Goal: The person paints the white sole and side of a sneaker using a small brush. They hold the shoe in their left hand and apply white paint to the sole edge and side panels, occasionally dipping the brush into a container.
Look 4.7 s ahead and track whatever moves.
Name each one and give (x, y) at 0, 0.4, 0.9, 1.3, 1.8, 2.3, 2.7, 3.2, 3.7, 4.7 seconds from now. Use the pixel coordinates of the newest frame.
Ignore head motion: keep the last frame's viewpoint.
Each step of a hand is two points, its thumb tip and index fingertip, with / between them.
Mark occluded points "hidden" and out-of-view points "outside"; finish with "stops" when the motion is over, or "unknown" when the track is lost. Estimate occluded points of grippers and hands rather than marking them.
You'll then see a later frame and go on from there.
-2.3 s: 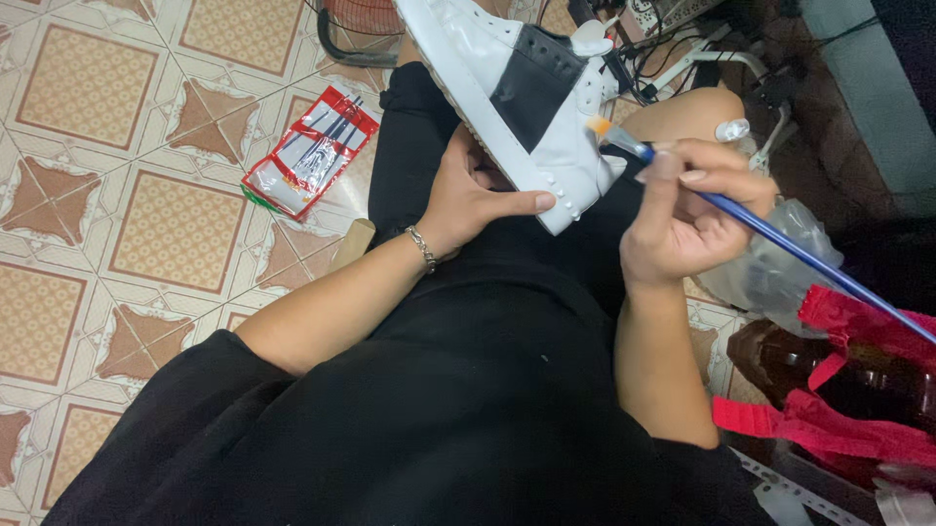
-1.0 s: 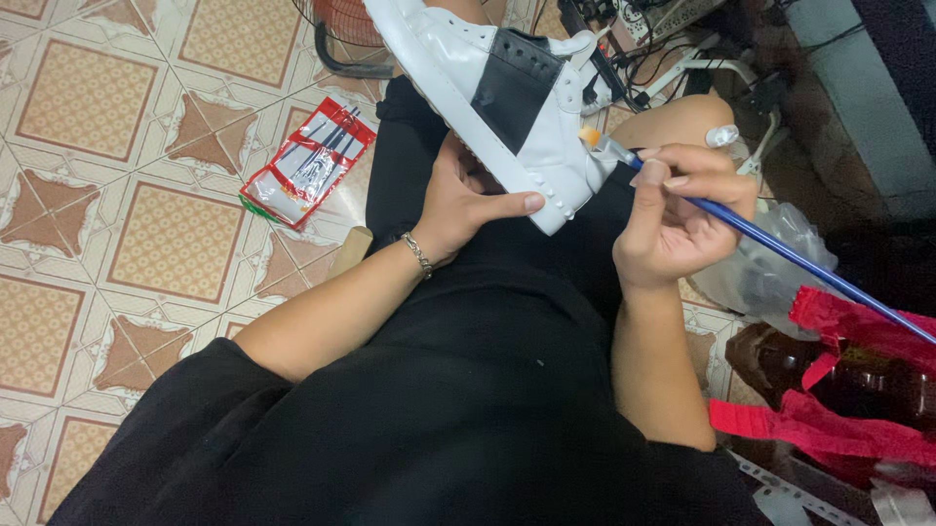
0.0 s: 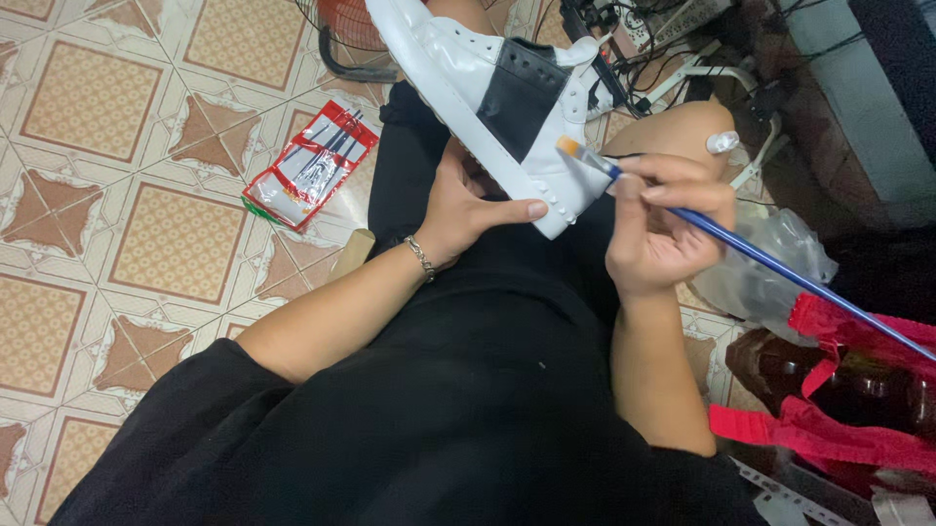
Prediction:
blue-handled paintbrush: (743, 247) (736, 260) (727, 263) (720, 257) (719, 258) (735, 252) (728, 272) (734, 257) (729, 253) (873, 205)
right hand: (634, 162)/(656, 198) (617, 167)/(640, 203) (607, 171)/(630, 207) (596, 171)/(620, 203) (602, 170)/(626, 201) (609, 174)/(630, 210) (596, 177)/(616, 216) (591, 177)/(608, 212) (590, 186)/(610, 216) (810, 145)/(810, 160)

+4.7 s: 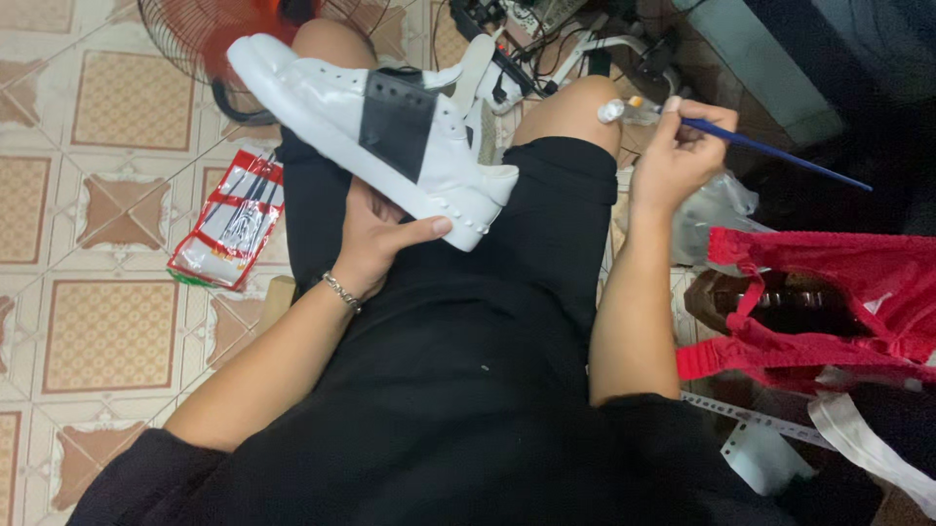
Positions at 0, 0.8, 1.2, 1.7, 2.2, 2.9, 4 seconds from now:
white sneaker with black stripe: (386, 137) (383, 137) (382, 135) (379, 133) (366, 130) stops
blue-handled paintbrush: (746, 142) (717, 132) (725, 136) (727, 143) (628, 166) (623, 159) (617, 154)
left hand: (445, 221)/(401, 149) (444, 224)/(402, 149) (443, 222)/(403, 150) (442, 213)/(389, 149) (440, 207)/(377, 148) stops
right hand: (681, 100)/(685, 113) (651, 103)/(655, 113) (658, 103)/(661, 113) (673, 100)/(688, 123) (546, 141)/(580, 149) (552, 138)/(583, 148) (544, 140)/(579, 146)

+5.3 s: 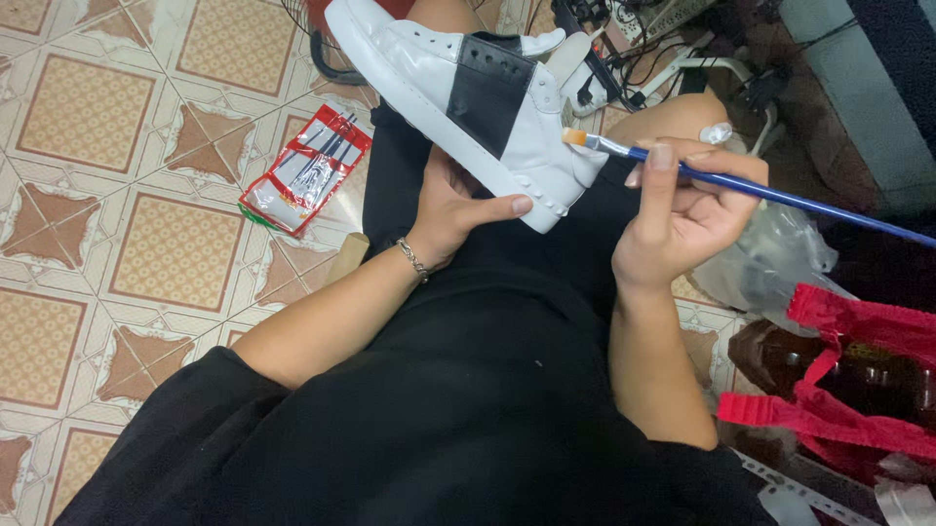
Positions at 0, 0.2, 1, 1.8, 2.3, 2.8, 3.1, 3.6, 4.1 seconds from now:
white sneaker with black stripe: (477, 107) (478, 106) (486, 110) (499, 116) (502, 121) (496, 114) (495, 112) (474, 107) (454, 99)
blue-handled paintbrush: (749, 187) (751, 185) (758, 203) (756, 253) (762, 254) (750, 250) (750, 242) (754, 227) (737, 244)
left hand: (532, 201)/(486, 127) (533, 201)/(487, 125) (528, 206)/(487, 121) (532, 216)/(488, 134) (536, 219)/(490, 135) (536, 214)/(490, 130) (537, 212)/(488, 128) (528, 199)/(484, 122) (518, 183)/(472, 118)
right hand: (665, 142)/(692, 162) (664, 139)/(693, 159) (671, 147)/(699, 168) (645, 160)/(676, 191) (668, 162)/(695, 190) (648, 158)/(678, 188) (643, 153)/(672, 182) (655, 156)/(677, 186) (614, 162)/(633, 195)

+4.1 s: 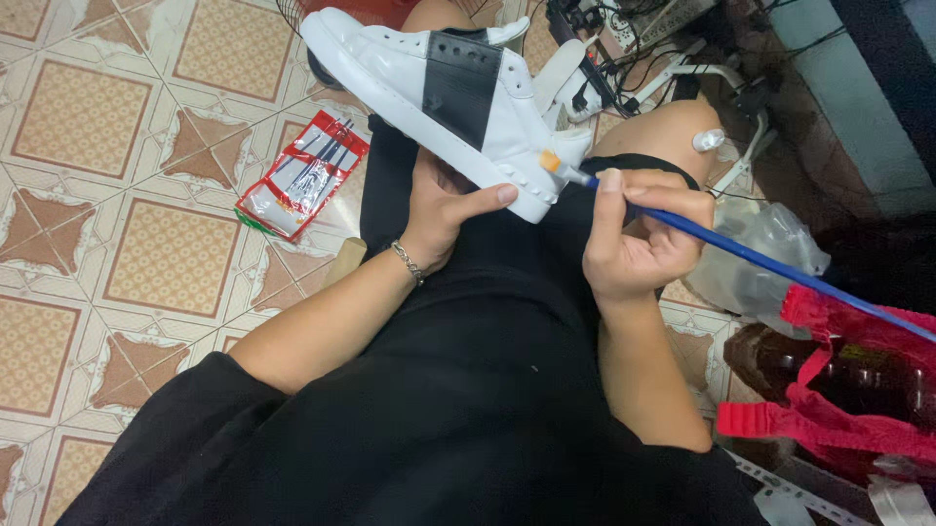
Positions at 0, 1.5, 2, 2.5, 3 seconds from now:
white sneaker with black stripe: (452, 105) (443, 103) (425, 104) (432, 111) (430, 114)
blue-handled paintbrush: (731, 247) (719, 253) (744, 257) (710, 282) (656, 314)
right hand: (610, 167)/(629, 199) (591, 180)/(609, 214) (636, 181)/(648, 214) (601, 180)/(627, 216) (568, 203)/(584, 234)

